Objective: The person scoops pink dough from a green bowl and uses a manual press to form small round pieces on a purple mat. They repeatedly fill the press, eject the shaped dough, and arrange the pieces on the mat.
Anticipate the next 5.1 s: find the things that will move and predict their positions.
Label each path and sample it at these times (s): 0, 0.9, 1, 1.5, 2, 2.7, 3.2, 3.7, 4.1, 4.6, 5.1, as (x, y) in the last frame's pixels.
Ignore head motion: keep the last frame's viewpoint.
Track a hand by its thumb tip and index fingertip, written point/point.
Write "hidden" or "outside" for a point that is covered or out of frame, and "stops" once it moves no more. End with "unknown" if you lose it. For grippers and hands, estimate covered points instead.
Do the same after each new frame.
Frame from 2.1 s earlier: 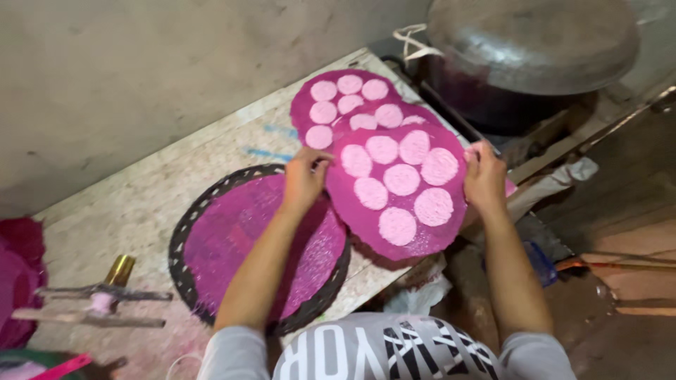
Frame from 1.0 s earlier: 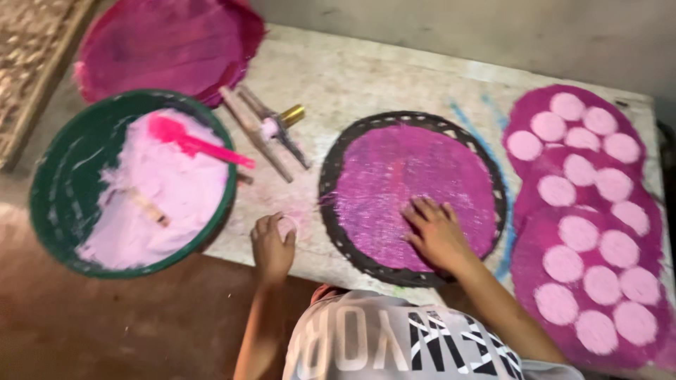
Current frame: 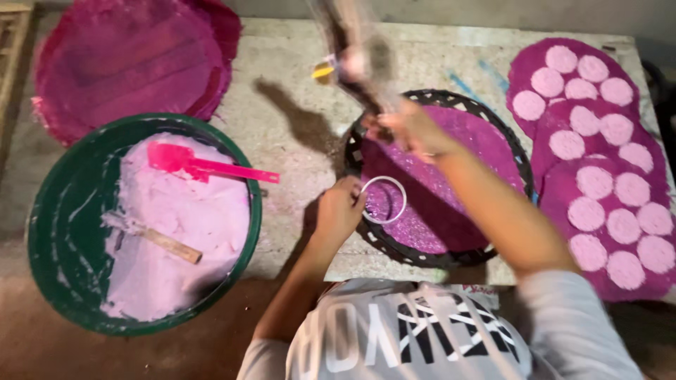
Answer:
wooden dough press with brass barrel: (357, 61) (379, 176) (376, 179) (384, 166) (396, 169) (397, 176) (532, 214) (458, 238) (439, 332) (150, 282) outside
white ring mold: (382, 199) (369, 191) (369, 191) (369, 191) (369, 191) (369, 191) (384, 166) (378, 138) stops
wooden-handled knife: (158, 240) (158, 240) (158, 240) (158, 240) (158, 240) (158, 240) (158, 240) (158, 240) (158, 240) (158, 240) (99, 221)
left hand: (365, 194)/(360, 190) (286, 122)/(308, 126) (284, 127)/(307, 132) (300, 110)/(318, 119) (315, 116)/(330, 125) (338, 142)/(336, 126) (393, 195)/(375, 140) (473, 288)/(497, 219) (444, 374)/(472, 312) (93, 365)/(124, 321) outside
right hand: (386, 124)/(382, 93) (404, 172)/(414, 200) (398, 177)/(417, 214) (403, 165)/(411, 184) (412, 167)/(433, 199) (430, 189)/(414, 193) (560, 252)/(506, 245) (542, 288)/(552, 247) (552, 376)/(527, 332) (291, 229)/(271, 225) (98, 244)/(85, 213)

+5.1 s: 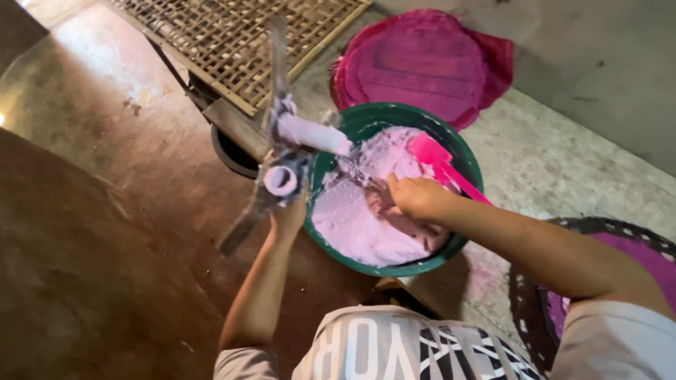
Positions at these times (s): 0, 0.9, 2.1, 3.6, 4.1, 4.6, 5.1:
wooden dough press with brass barrel: (283, 164) (298, 168) (376, 180) (361, 180) (346, 172) (363, 184) (337, 152)
wooden-handled knife: (372, 184) (379, 198) (435, 196) (429, 184) (423, 194) (429, 196) (376, 205)
left hand: (305, 172)/(301, 165) (320, 169)/(310, 154) (383, 203)/(385, 165) (360, 191)/(355, 161) (353, 178)/(347, 157) (372, 193)/(369, 153) (353, 168)/(335, 134)
right hand: (387, 205)/(392, 178) (393, 207)/(372, 200) (429, 208)/(426, 195) (516, 214)/(497, 200) (500, 219)/(486, 207) (406, 212)/(405, 203) (407, 229)/(393, 195)

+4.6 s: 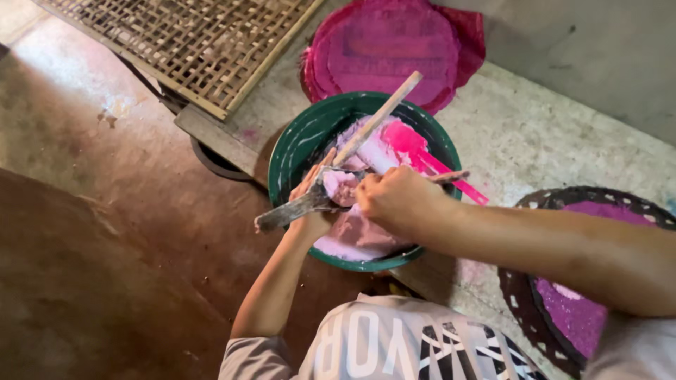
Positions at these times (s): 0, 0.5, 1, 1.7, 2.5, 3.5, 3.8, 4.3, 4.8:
wooden dough press with brass barrel: (335, 182) (304, 154) (312, 149) (289, 158) (550, 275) (675, 334) outside outside (657, 291)
white ring mold: (604, 236) (604, 236) (604, 236) (604, 236) (604, 236) (629, 233) (602, 225) (616, 246) (625, 241)
wooden-handled knife: (407, 183) (357, 199) (363, 188) (394, 129) (377, 161) stops
round black woven tray: (591, 283) (591, 283) (591, 283) (591, 283) (591, 283) (591, 283) (657, 269) (675, 262) (660, 257)
round purple mesh mat: (604, 285) (604, 285) (604, 285) (604, 285) (604, 285) (604, 285) (671, 273) outside outside
left hand: (346, 189)/(335, 150) (323, 167)/(299, 136) (324, 159)/(304, 131) (307, 192)/(309, 160) (493, 298)/(513, 273) (603, 269)/(622, 258) (553, 214)/(558, 201) (585, 267)/(600, 257) (630, 186)/(662, 198)
right hand: (378, 205)/(375, 196) (385, 221)/(364, 189) (391, 216)/(376, 186) (420, 156)/(407, 126) outside/(643, 174) outside/(660, 368) outside outside outside/(625, 348)

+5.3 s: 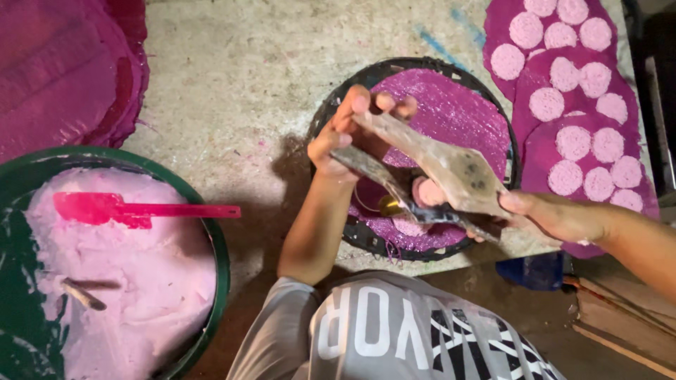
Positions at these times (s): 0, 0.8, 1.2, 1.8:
wooden dough press with brass barrel: (438, 188) (394, 177) (389, 163) (393, 159)
left hand: (344, 142)/(357, 115) (304, 117)/(319, 106) (300, 89)/(317, 90) (308, 88)/(324, 83)
right hand: (500, 196)/(466, 218) (440, 184)/(431, 222) (428, 178)/(432, 202) (432, 169)/(439, 206)

